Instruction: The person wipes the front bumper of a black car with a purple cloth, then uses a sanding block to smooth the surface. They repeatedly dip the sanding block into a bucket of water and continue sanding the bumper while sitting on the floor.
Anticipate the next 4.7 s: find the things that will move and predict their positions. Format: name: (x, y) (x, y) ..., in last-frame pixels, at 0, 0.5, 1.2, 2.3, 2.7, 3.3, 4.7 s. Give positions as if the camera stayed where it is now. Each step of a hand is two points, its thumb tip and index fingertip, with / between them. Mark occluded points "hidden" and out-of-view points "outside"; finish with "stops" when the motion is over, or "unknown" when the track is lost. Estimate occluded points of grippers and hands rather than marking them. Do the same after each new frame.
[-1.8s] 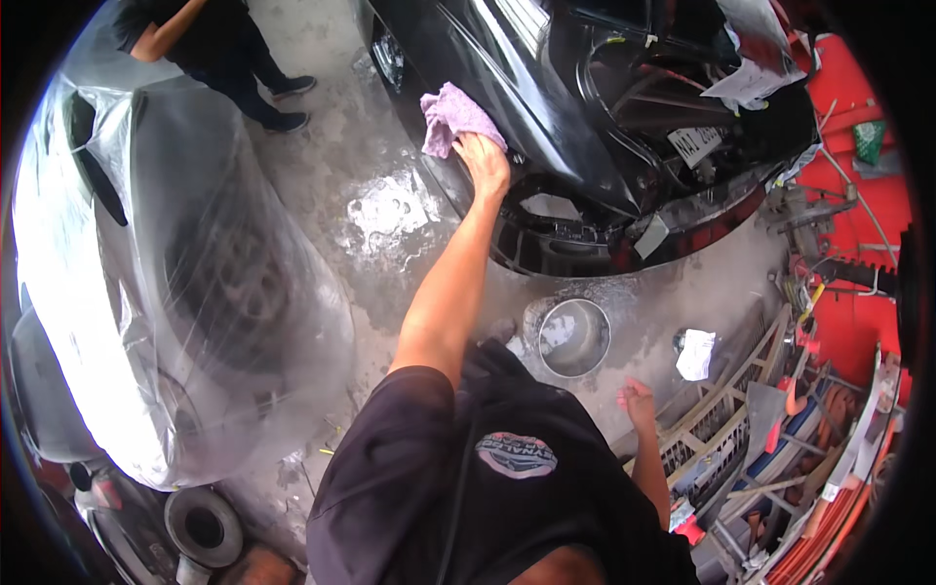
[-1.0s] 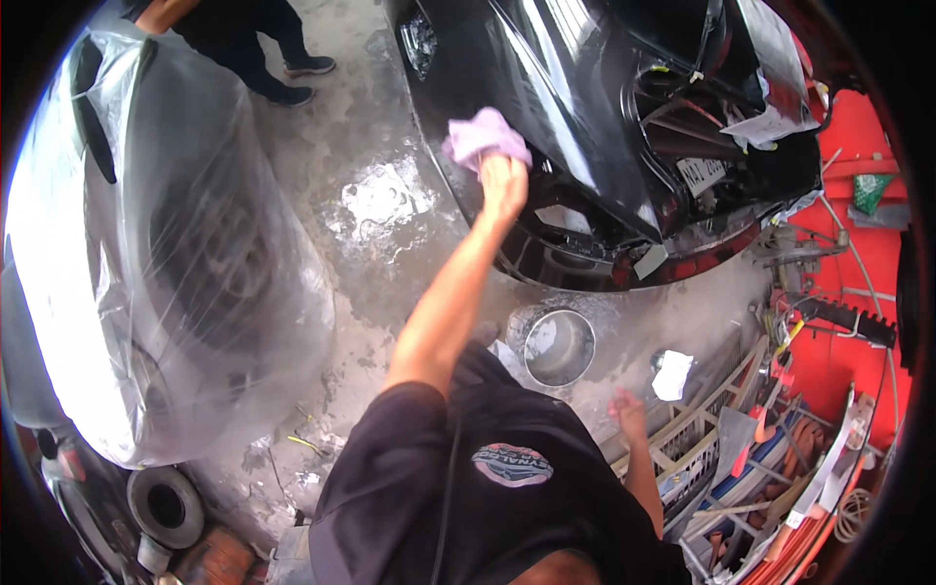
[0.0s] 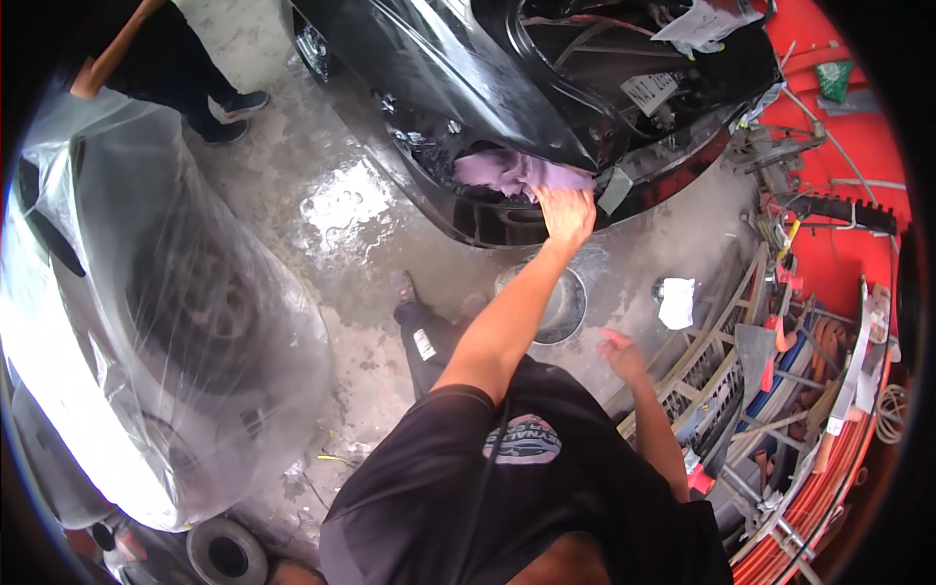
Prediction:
purple cloth: (519, 173) (452, 174) (465, 186) (489, 76) outside outside outside
left hand: (578, 189)/(570, 183) (477, 201)/(471, 194) (468, 223)/(470, 211) (519, 100)/(506, 87) outside outside outside
right hand: (602, 346)/(599, 334) (603, 363)/(599, 353) (603, 336)/(600, 324) (572, 88)/(582, 62) (583, 93)/(587, 71) (606, 103)/(612, 102) (610, 92)/(605, 96)

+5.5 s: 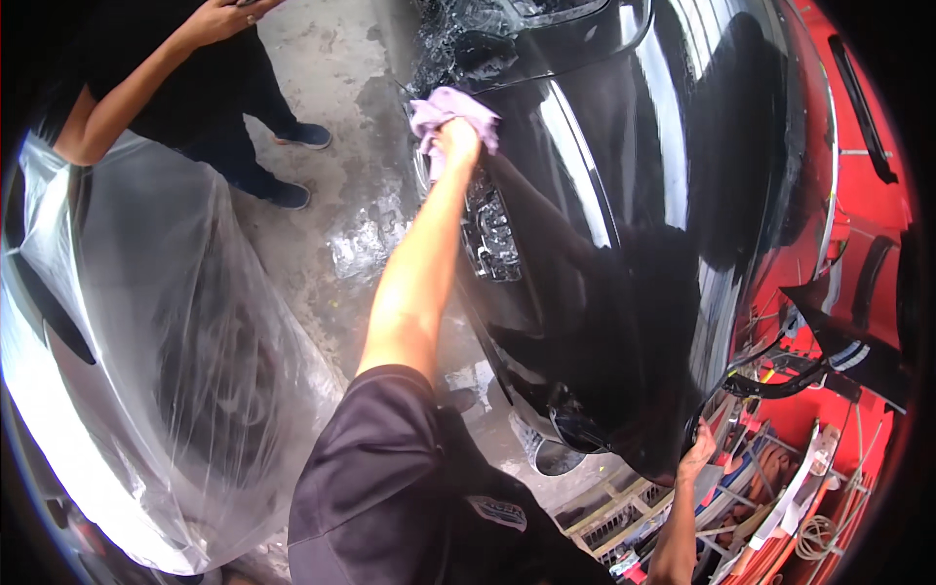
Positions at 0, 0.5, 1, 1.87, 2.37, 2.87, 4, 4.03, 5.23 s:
purple cloth: (452, 120) (601, 278) (553, 183) (484, 304) (479, 221) (518, 261) (503, 277) (502, 275) (526, 398)
left hand: (471, 124)/(454, 122) (610, 333)/(613, 296) (588, 225)/(569, 188) (476, 284)/(467, 264) (495, 259)/(495, 248) (528, 257)/(520, 246) (511, 295)/(509, 281) (516, 307)/(514, 293) (544, 400)/(539, 387)
right hand: (704, 427)/(698, 418) (701, 446)/(697, 439) (703, 443)/(697, 435) (696, 472)/(715, 462) (696, 461)/(712, 449) (704, 448)/(703, 442) (706, 438)/(703, 428) (706, 436)/(703, 426) (707, 450)/(713, 444)

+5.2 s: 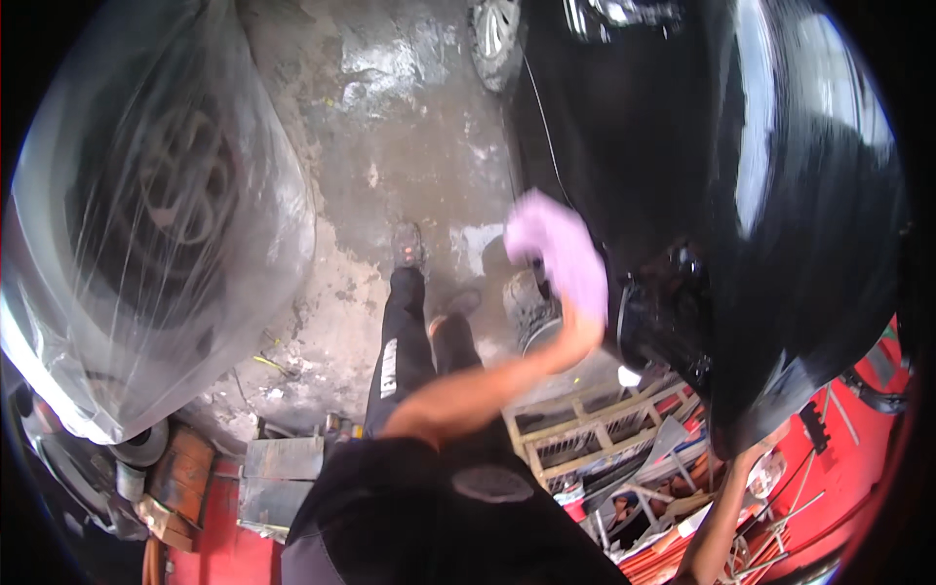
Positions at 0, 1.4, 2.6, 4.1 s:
purple cloth: (559, 252) (493, 111) (621, 352) (632, 325)
left hand: (584, 262)/(579, 242) (497, 127)/(516, 130) (603, 367)/(635, 357) (610, 322)/(620, 320)
right hand: (760, 405)/(768, 402) (780, 411)/(790, 398) (760, 430)/(769, 409) (394, 446)/(390, 437)

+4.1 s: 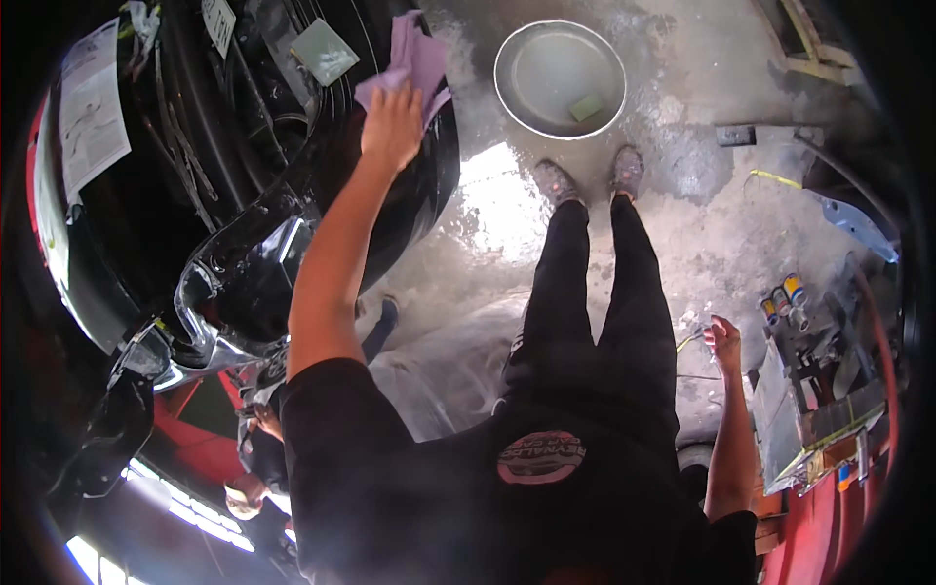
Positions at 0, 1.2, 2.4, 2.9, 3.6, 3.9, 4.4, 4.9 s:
purple cloth: (411, 70) (441, 202) (441, 100) (431, 51) (457, 150) (414, 12) (433, 158) (393, 92)
left hand: (418, 124)/(417, 96) (434, 218)/(434, 202) (440, 115)/(440, 105) (436, 76)/(428, 62) (448, 164)/(443, 163) (404, 50)/(400, 36) (415, 181)/(426, 158) (407, 154)/(410, 126)
right hand: (714, 323)/(711, 315) (645, 309)/(641, 299) (636, 273)/(629, 270) (627, 287)/(619, 285) (636, 296)/(630, 291) (630, 297)/(624, 292) (644, 291)/(639, 282) (669, 323)/(667, 312)

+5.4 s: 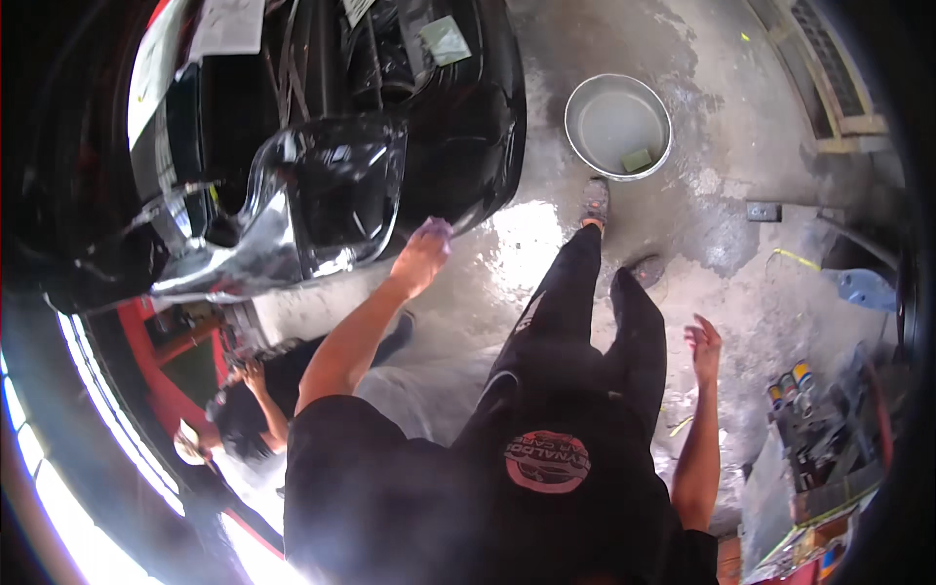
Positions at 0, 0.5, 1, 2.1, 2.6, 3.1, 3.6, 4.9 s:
purple cloth: (436, 231) (624, 261) (640, 220) (605, 94) outside outside outside outside
left hand: (442, 261)/(450, 247) (586, 259)/(605, 245) (616, 234)/(615, 175) (413, 89)/(394, 75) (309, 132)/(277, 131) (315, 157)/(282, 159) (317, 157)/(282, 162) (332, 123)/(291, 107)
right hand: (693, 328)/(692, 315) (632, 209)/(618, 192) (638, 214)/(634, 187) (614, 112)/(611, 111) (623, 2)/(617, 11) outside outside outside

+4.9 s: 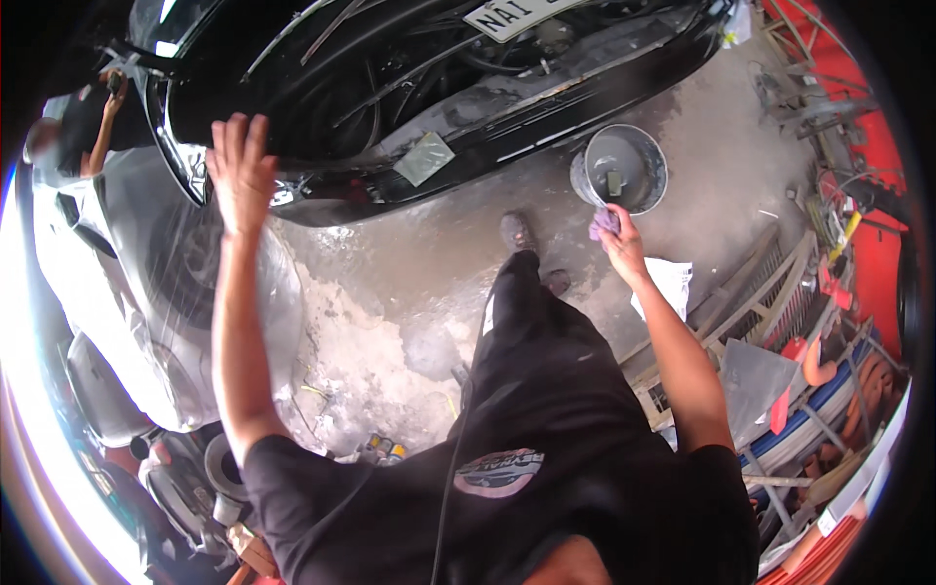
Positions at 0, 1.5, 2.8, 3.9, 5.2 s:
purple cloth: (604, 222) (712, 10) (459, 154) (676, 66) (703, 195)
green sandpaper sheet: (424, 158) (501, 234) (473, 348) (496, 288) (725, 201)
left hand: (275, 157)/(266, 116) (501, 237)/(495, 237) (475, 350)/(470, 356) (495, 290)/(490, 290) (608, 296)/(606, 285)
right hand: (600, 228)/(603, 214) (712, 32)/(712, 5) (466, 178)/(446, 163) (675, 82)/(669, 63) (732, 187)/(714, 188)

